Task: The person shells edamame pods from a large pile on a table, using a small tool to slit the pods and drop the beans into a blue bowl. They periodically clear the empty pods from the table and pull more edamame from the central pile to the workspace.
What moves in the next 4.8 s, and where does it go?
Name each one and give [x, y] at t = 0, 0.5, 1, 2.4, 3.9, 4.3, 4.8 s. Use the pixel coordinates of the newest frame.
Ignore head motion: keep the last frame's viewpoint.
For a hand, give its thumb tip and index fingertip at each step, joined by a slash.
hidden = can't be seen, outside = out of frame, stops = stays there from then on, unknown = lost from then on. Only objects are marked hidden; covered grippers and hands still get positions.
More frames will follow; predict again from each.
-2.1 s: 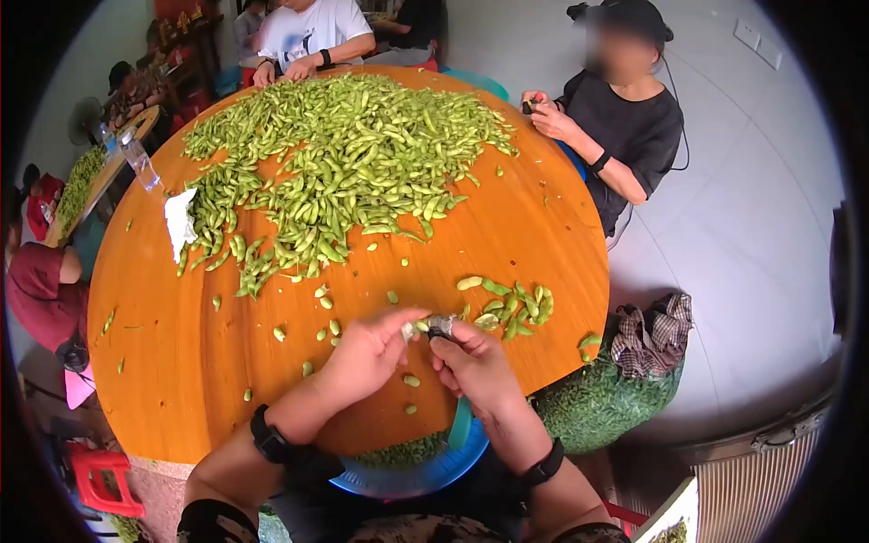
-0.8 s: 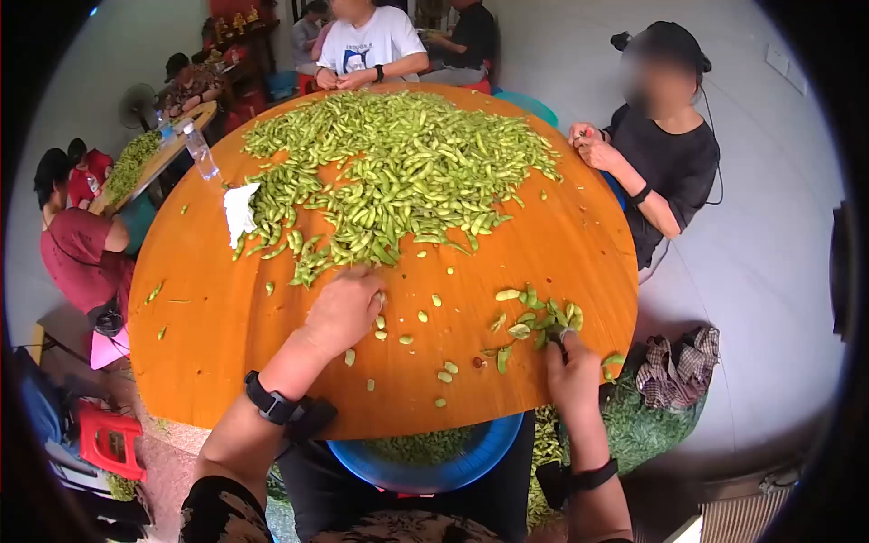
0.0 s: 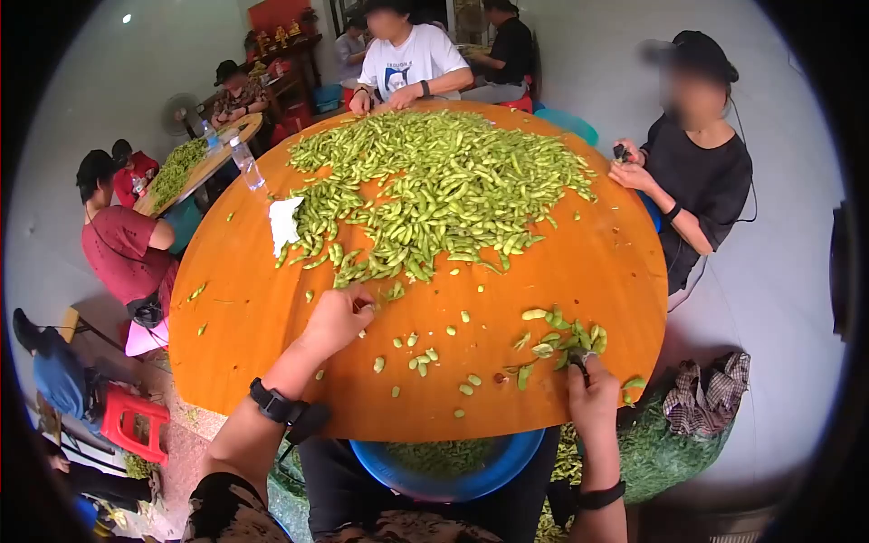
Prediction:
teal-handled shelling tool: [584, 372] [587, 373] [585, 372] [496, 384] [477, 379] [563, 372] [552, 384]
green edamame pod: hidden [306, 297] [286, 280] [468, 335] [447, 328] [541, 327] hidden
left hand: [370, 312]/[367, 307] [375, 361]/[380, 346] [309, 295]/[306, 287] [457, 357]/[473, 330] [448, 332]/[463, 336] [447, 366]/[458, 356] [398, 293]/[398, 287]
right hand: [575, 370]/[577, 364] [577, 366]/[573, 367] [579, 365]/[575, 369] [481, 355]/[472, 350] [468, 346]/[459, 340] [566, 340]/[558, 345] [542, 365]/[536, 354]

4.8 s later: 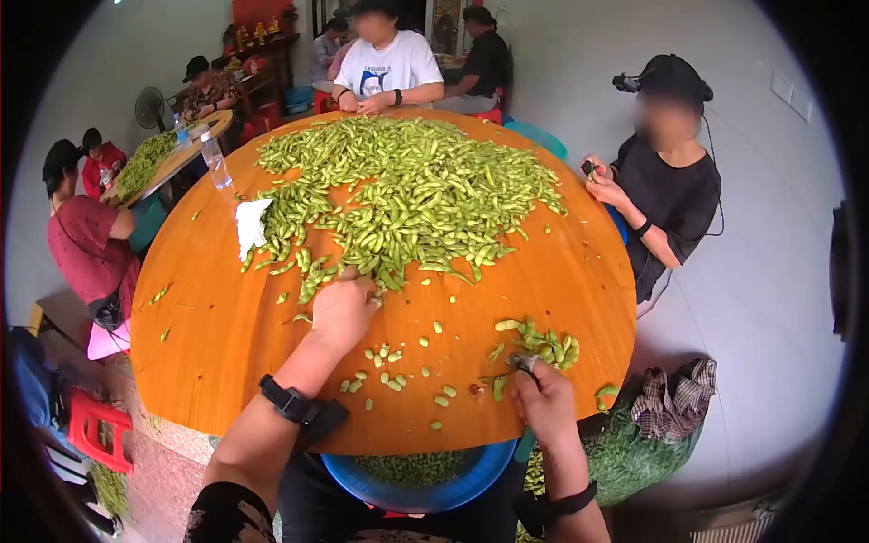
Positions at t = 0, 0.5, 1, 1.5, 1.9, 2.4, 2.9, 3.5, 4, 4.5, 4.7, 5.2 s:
teal-handled shelling tool: [530, 394] [468, 379] [457, 382] [462, 386] [463, 392] [547, 379] [557, 394] [559, 395] [558, 396] [490, 369] [479, 372] [468, 371]
green edamame pod: [369, 285] [431, 329] [430, 346] [433, 346] [433, 349] [528, 332] hidden hidden hidden hidden hidden hidden
green edamame pod: hidden hidden hidden hidden hidden hidden hidden hidden [374, 256] [443, 320] [447, 331] [441, 336]
left hand: [370, 302]/[370, 296] [423, 342]/[435, 325] [429, 354]/[432, 340] [429, 347]/[438, 341] [421, 351]/[431, 344] [411, 357]/[415, 352] [364, 322]/[366, 313] [371, 317]/[371, 310] [377, 284]/[385, 273] [430, 336]/[444, 308] [428, 349]/[453, 314] [428, 347]/[442, 317]
right hand: [519, 375]/[512, 364] [450, 350]/[444, 358] [441, 360]/[434, 359] [448, 356]/[441, 355] [445, 367]/[437, 362] [542, 346]/[535, 355] [552, 361]/[542, 358] [553, 364]/[543, 360] [552, 367]/[545, 368] [474, 344]/[465, 341] [456, 350]/[450, 349] [449, 346]/[445, 340]

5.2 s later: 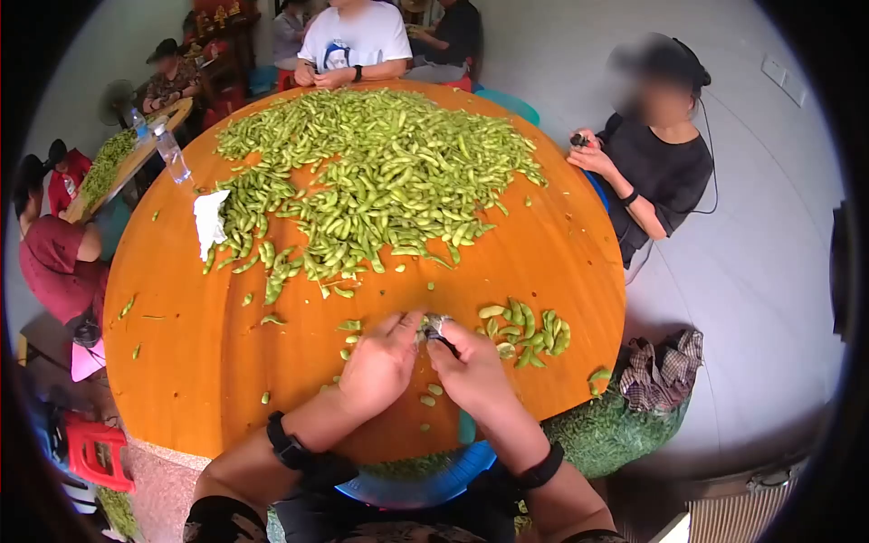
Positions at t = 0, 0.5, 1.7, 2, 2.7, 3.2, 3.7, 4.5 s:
teal-handled shelling tool: [454, 369] [465, 371] [458, 392] [471, 394] [555, 379] [560, 377] [575, 372] [575, 372]
green edamame pod: [421, 333] [420, 319] [433, 335] [439, 339] [516, 327] hidden hidden hidden
left hand: [409, 345]/[421, 312] [399, 326]/[421, 311] [414, 350]/[414, 330] [418, 356]/[427, 341] [338, 324]/[341, 316] [410, 327]/[411, 313] [394, 286]/[406, 275] [418, 272]/[420, 267]
right hand: [432, 344]/[426, 337] [439, 335]/[429, 335] [443, 353]/[436, 350] [455, 354]/[449, 346] [551, 341]/[550, 351] [559, 339]/[551, 341] [579, 339]/[569, 326] [580, 340]/[570, 327]

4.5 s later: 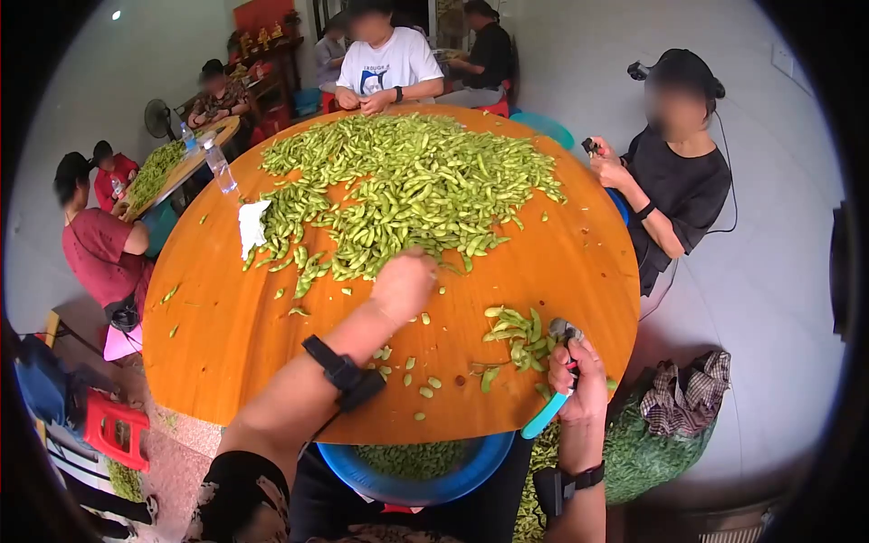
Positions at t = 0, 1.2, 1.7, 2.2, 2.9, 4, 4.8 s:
teal-handled shelling tool: [570, 376] [482, 391] [466, 391] [461, 391] [445, 384] [447, 393] [473, 382]
green edamame pod: [424, 258] [444, 337] [449, 350] [444, 347] [432, 340] [435, 346] [462, 327]
left hand: [429, 275]/[431, 271] [428, 346]/[451, 326] [428, 353]/[450, 335] [429, 353]/[446, 333] [411, 342]/[429, 325] [417, 354]/[430, 302] [413, 336]/[428, 332]
right hand: [577, 343]/[566, 330] [465, 367]/[460, 373] [451, 369]/[442, 364] [449, 358]/[441, 357] [431, 353]/[423, 351] [433, 358]/[428, 357] [469, 340]/[465, 327]

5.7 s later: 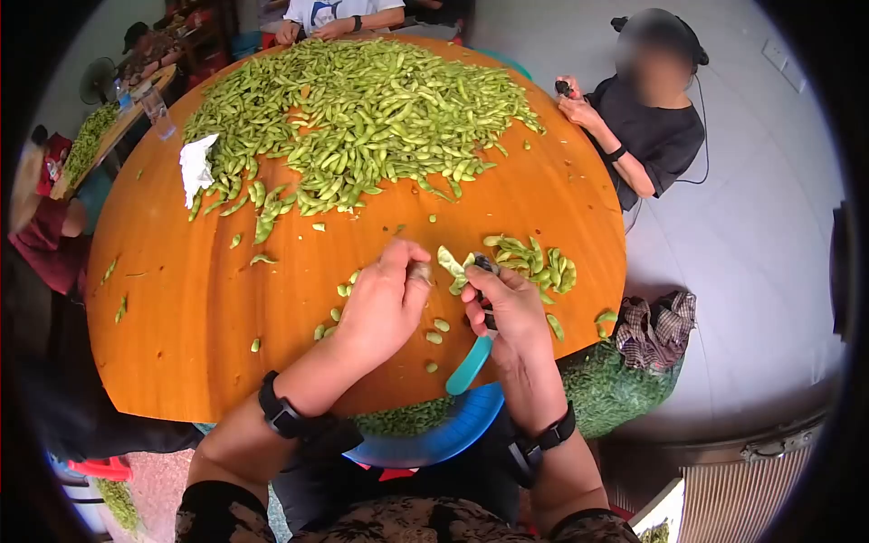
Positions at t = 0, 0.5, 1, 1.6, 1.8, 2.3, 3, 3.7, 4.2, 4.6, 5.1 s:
teal-handled shelling tool: [487, 320] [479, 330] [478, 341] [570, 293] [518, 326] [544, 317] [519, 333] [535, 314] [548, 303] [484, 341] [470, 391]
green edamame pod: [454, 267] [444, 270] [449, 280] [530, 253] stops
handful of shelled beans: [345, 301] [345, 301] [345, 301] [345, 301] [345, 301] [345, 301] [345, 301] [377, 284] [379, 293] [424, 337] [441, 413]
left hand: [418, 270]/[420, 261] [447, 306]/[454, 292] [432, 309]/[437, 300] [381, 284]/[381, 281] [394, 283]/[392, 271] [449, 289]/[456, 279] [300, 359]/[274, 317] [310, 252]/[356, 252] [334, 262]/[347, 253] [426, 327]/[432, 304] [433, 407]/[437, 390]
right hand: [473, 267]/[473, 278] [464, 277]/[471, 298] [466, 289]/[469, 306] [556, 288]/[562, 280] [510, 316]/[517, 301] [516, 313]/[513, 299] [491, 334]/[493, 321] [514, 308]/[516, 289] [530, 295]/[537, 287] [461, 341]/[465, 325] [455, 398]/[458, 384]

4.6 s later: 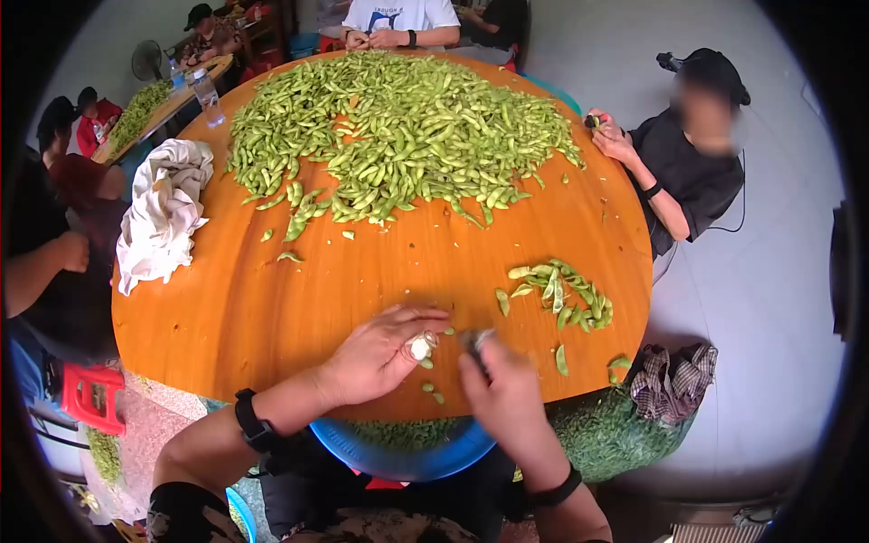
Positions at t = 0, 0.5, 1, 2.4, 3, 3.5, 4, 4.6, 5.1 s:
teal-handled shelling tool: [489, 369] [465, 416] [480, 439] [407, 484] [439, 381] [457, 370] [449, 356] [457, 354] [446, 354]
blue plastic bowl: [403, 441] [403, 441] [403, 441] [367, 457] [375, 460] stops
green edamame pod: hidden hidden hidden [301, 172] [405, 307] [434, 301] [429, 283] [430, 279] [409, 291]
handful of shelled beans: [425, 356] [429, 417] hidden hidden hidden hidden hidden hidden hidden
left hand: [431, 347]/[444, 326] [422, 425]/[433, 410] [415, 479]/[428, 468] [300, 198]/[294, 195] [386, 329]/[409, 297] [420, 317]/[435, 292] [410, 296]/[429, 277] [416, 294]/[428, 271] [401, 279]/[413, 271]
right hand: [466, 366]/[472, 351] [449, 420]/[455, 407] [465, 440]/[473, 437] [396, 480]/[395, 471] [417, 344]/[413, 351] [443, 328]/[437, 326] [438, 304]/[429, 303] [441, 303]/[437, 307] [424, 329]/[419, 325]

